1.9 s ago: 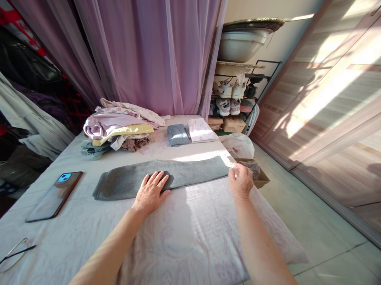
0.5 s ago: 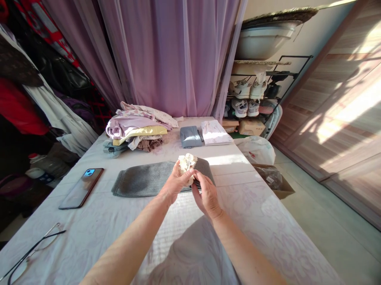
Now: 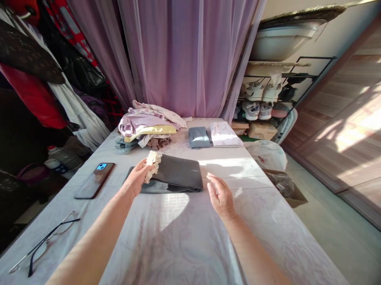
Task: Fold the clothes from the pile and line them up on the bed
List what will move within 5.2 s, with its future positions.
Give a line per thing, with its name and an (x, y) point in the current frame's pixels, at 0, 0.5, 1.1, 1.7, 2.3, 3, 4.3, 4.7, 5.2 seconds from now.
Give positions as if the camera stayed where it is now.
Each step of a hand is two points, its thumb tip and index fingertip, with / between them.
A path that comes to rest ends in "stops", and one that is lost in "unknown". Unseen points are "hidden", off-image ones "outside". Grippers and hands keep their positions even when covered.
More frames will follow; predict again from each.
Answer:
grey pants with lace cuffs: (170, 173) (159, 175) (166, 173) (162, 176) (158, 177) (164, 177) stops
left hand: (156, 166)/(152, 159) (133, 164)/(133, 162) (148, 152)/(144, 146) (136, 170)/(133, 161) (134, 175)/(133, 164) (159, 179)/(158, 168) (172, 179)/(174, 178) (172, 179)/(173, 177) (176, 193)/(179, 179)
right hand: (209, 184)/(205, 177) (182, 187)/(187, 170) (198, 188)/(196, 170) (195, 188)/(187, 176) (167, 180)/(165, 172) (174, 182)/(173, 170) (191, 189)/(186, 184) (188, 188)/(185, 186) (198, 195)/(193, 193)

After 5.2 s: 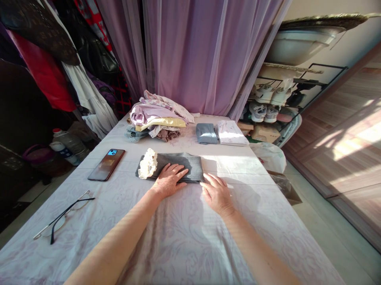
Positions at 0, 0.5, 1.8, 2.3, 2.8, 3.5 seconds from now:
grey pants with lace cuffs: (173, 166) (174, 167) (206, 135) (229, 93) (229, 124) (232, 130)
left hand: (185, 183)/(188, 171) (179, 179)/(178, 166) (160, 168)/(156, 154) (156, 168)/(153, 157) stops
right hand: (206, 186)/(200, 184) (193, 183)/(189, 172) (224, 128)/(226, 126) (249, 86)/(252, 83) (234, 131)/(233, 132) (230, 139)/(230, 140)

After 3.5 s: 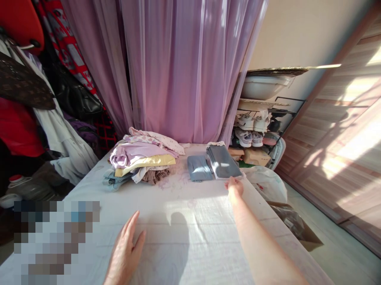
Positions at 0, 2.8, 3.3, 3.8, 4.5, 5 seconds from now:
lilac ribbed pants: (135, 153) (161, 154) (178, 181) (162, 199) (170, 206) (170, 202)
left hand: (140, 231)/(138, 214) (164, 135)/(156, 46) unknown

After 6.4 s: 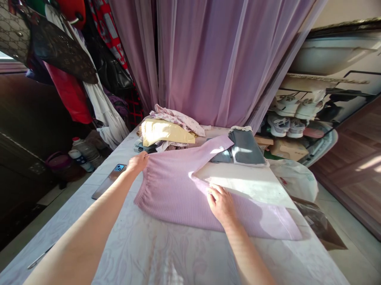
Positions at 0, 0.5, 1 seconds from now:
left hand: (149, 157)/(148, 159) (166, 176)/(167, 169) (170, 181)/(167, 168)
right hand: (210, 192)/(205, 190) (210, 190)/(204, 189) (220, 143)/(214, 139)

